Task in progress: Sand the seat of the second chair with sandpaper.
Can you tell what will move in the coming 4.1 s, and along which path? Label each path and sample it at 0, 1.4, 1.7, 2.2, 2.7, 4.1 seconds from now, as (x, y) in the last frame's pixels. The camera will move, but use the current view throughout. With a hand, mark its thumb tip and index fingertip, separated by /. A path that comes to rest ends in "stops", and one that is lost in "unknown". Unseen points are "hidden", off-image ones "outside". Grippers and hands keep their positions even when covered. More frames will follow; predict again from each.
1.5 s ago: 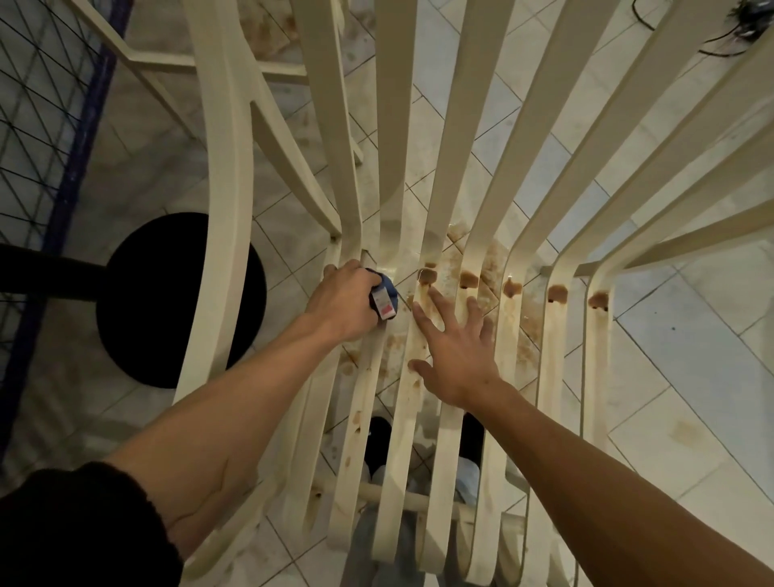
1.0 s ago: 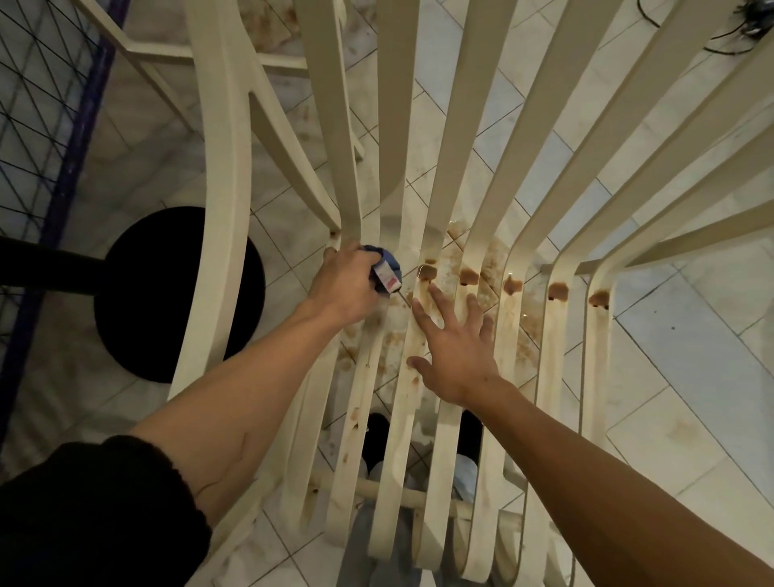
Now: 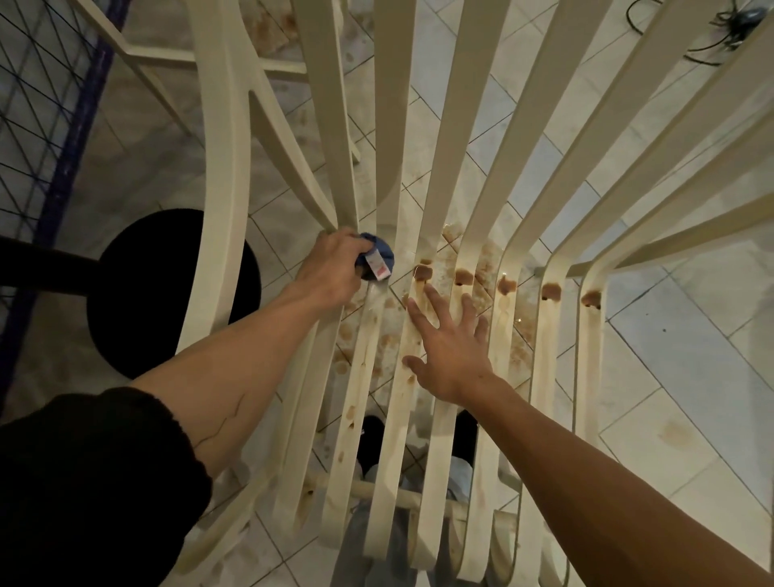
blue sanding cloth with white tag: (376, 258) (372, 303) (381, 252) (371, 311) (383, 254) (370, 316)
left hand: (356, 266)/(372, 251) (357, 306)/(364, 307) (366, 257)/(376, 242) (357, 317)/(366, 309) (369, 259)/(378, 243) (356, 325)/(365, 308)
right hand: (404, 350)/(411, 292) (404, 350)/(411, 292) (405, 350)/(412, 292) (404, 349)/(412, 292) (405, 351)/(413, 293) (407, 371)/(412, 309)

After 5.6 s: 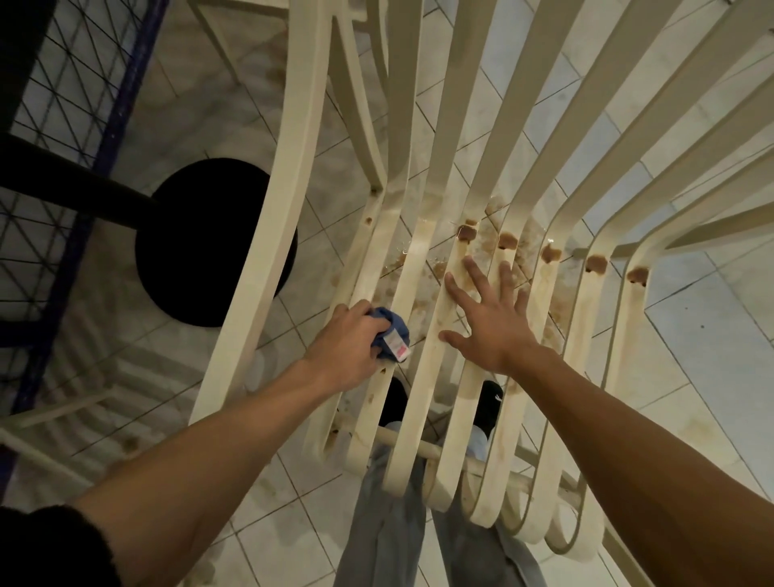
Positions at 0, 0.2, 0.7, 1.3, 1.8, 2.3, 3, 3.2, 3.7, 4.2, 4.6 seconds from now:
blue sanding cloth with white tag: (391, 334) (394, 317) (386, 342) (385, 352) (380, 372) (384, 356) (370, 389) (375, 367) (369, 400) (361, 428) (364, 411)
left hand: (377, 343)/(388, 330) (381, 325)/(390, 318) (371, 347)/(386, 332) (373, 359)/(379, 345) (366, 382)/(379, 367) (370, 374)/(382, 355) (355, 402)/(368, 386) (361, 379)/(371, 362) (354, 414)/(361, 400) (342, 441)/(354, 426) (347, 424)/(359, 396)
right hand: (441, 328)/(449, 269) (441, 329)/(450, 269) (440, 329)/(449, 269) (440, 328)/(449, 269) (440, 329)/(449, 271) (440, 329)/(450, 270) (435, 360)/(441, 312) (433, 413)/(436, 356) (446, 438)/(469, 356) stops

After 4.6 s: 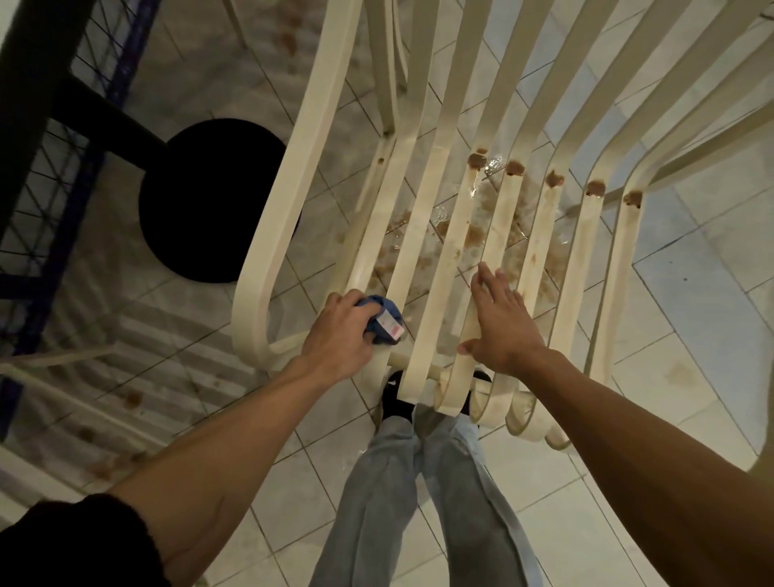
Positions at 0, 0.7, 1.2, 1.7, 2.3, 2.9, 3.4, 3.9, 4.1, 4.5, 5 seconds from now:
blue sanding cloth with white tag: (383, 320) (384, 301) (368, 334) (439, 189) (485, 122) (472, 166) (481, 175) (481, 161) (467, 195) (480, 151) (485, 142)
left hand: (368, 331)/(379, 306) (371, 312)/(381, 294) (367, 344)/(372, 329) (445, 200)/(444, 186) (479, 134)/(481, 116) (464, 167)/(465, 157) (476, 178)/(479, 172) (469, 167)/(477, 158) (456, 199)/(461, 194) (472, 160)/(475, 152) (481, 150)/(482, 141)
right hand: (458, 346)/(477, 270) (459, 345)/(479, 270) (462, 340)/(478, 270) (518, 255)/(513, 229) (493, 241)/(510, 182) stops

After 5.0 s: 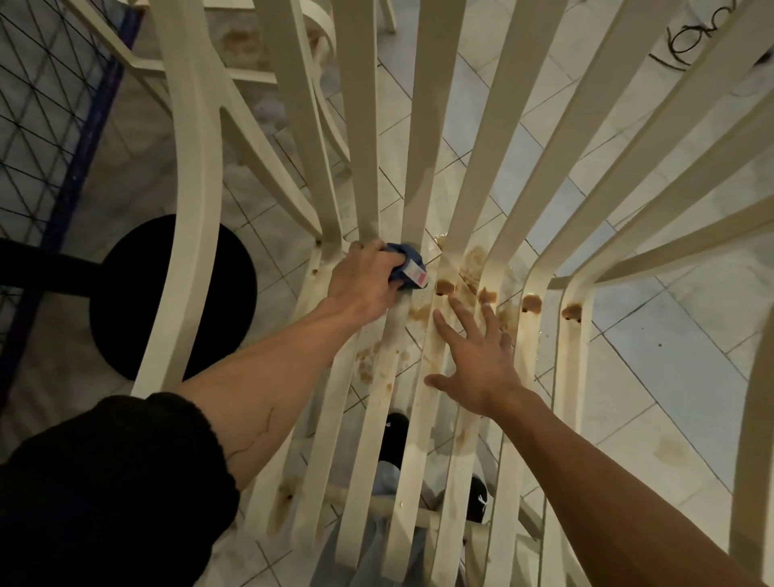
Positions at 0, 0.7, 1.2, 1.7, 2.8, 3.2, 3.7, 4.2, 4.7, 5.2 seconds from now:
blue sanding cloth with white tag: (406, 267) (405, 280) (396, 304) (394, 316) (391, 329) (389, 341) (392, 342) (390, 356) (404, 278) (383, 379)
left hand: (402, 278)/(404, 265) (396, 296)/(404, 279) (389, 319)/(395, 304) (387, 329)/(392, 315) (383, 345)/(386, 335) (381, 351)/(383, 341) (382, 349)/(386, 333) (377, 364)/(383, 357) (396, 292)/(397, 280) (373, 393)/(379, 382)

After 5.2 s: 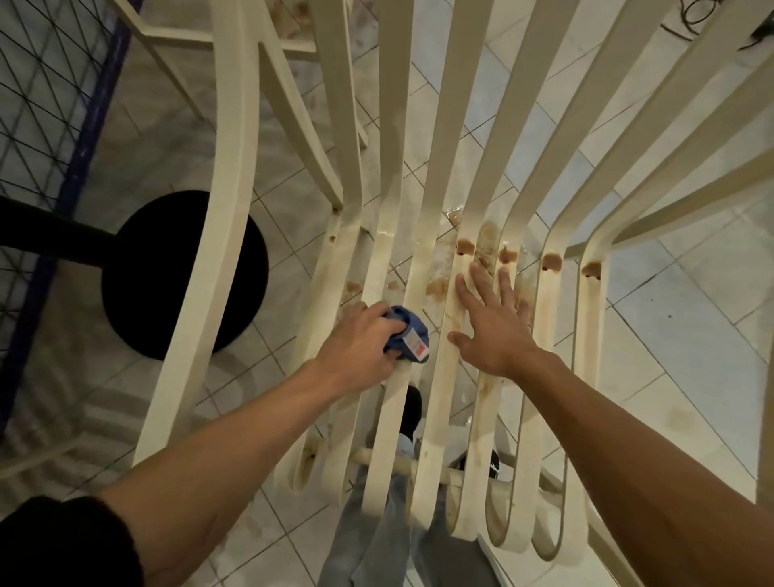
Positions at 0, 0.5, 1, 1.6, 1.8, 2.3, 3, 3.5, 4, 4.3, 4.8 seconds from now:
blue sanding cloth with white tag: (408, 334) (408, 323) (405, 328) (409, 325) (399, 373) (408, 351) (402, 378) (395, 408) (392, 419) (389, 410) (377, 486)
left hand: (397, 347)/(402, 338) (399, 338)/(405, 322) (395, 345)/(401, 328) (397, 338)/(405, 321) (390, 384)/(397, 366) (397, 365)/(402, 346) (392, 393)/(399, 376) (385, 423)/(393, 407) (382, 432)/(394, 408) (382, 427)/(389, 405) (363, 509)/(376, 480)
right hand: (450, 330)/(461, 271) (450, 330)/(461, 271) (450, 330)/(462, 271) (449, 330)/(461, 271) (449, 330)/(461, 271) (449, 329)/(462, 273) (432, 417)/(442, 355) (429, 424)/(442, 359) stops

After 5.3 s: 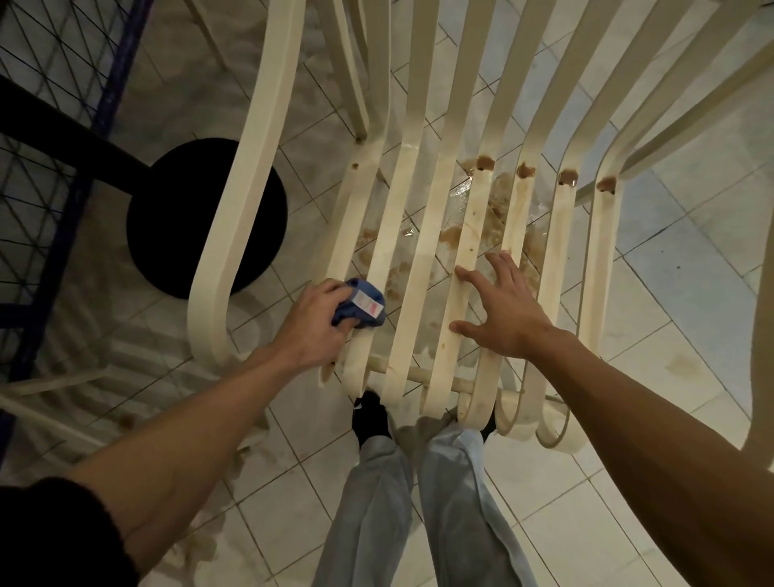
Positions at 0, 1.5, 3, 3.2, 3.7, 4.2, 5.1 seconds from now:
blue sanding cloth with white tag: (360, 304) (393, 335) (401, 369) (395, 396) (396, 373) (454, 189) (483, 161)
left hand: (354, 318)/(358, 299) (395, 351)/(397, 324) (391, 390)/(397, 363) (387, 418)/(391, 386) (407, 390)/(399, 368) (458, 203)/(450, 188) (480, 170)/(476, 163)
right hand: (451, 322)/(461, 263) (475, 298)/(474, 264) (457, 331)/(452, 280) (458, 332)/(453, 282) (471, 314)/(461, 281) (526, 228)/(520, 204) (508, 214)/(515, 177)

